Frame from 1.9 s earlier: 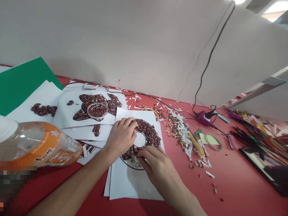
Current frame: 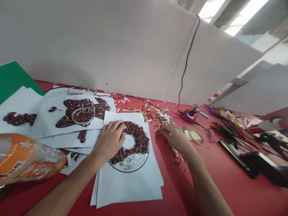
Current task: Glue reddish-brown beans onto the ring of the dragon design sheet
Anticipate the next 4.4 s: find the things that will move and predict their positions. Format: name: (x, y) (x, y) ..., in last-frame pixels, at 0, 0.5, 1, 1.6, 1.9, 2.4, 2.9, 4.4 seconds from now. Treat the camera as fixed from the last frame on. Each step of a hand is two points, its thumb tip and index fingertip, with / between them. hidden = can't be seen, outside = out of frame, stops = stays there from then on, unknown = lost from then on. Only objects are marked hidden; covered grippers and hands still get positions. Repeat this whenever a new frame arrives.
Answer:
reddish-brown bean: hidden (161, 128) (130, 155) (126, 159) (125, 160) hidden hidden hidden
right hand: (163, 130)/(160, 132) (165, 130)/(163, 132) (134, 156)/(130, 157) (129, 159)/(126, 161) (129, 158)/(128, 161) (128, 168)/(125, 159) (118, 172)/(121, 160) (150, 137)/(147, 137)

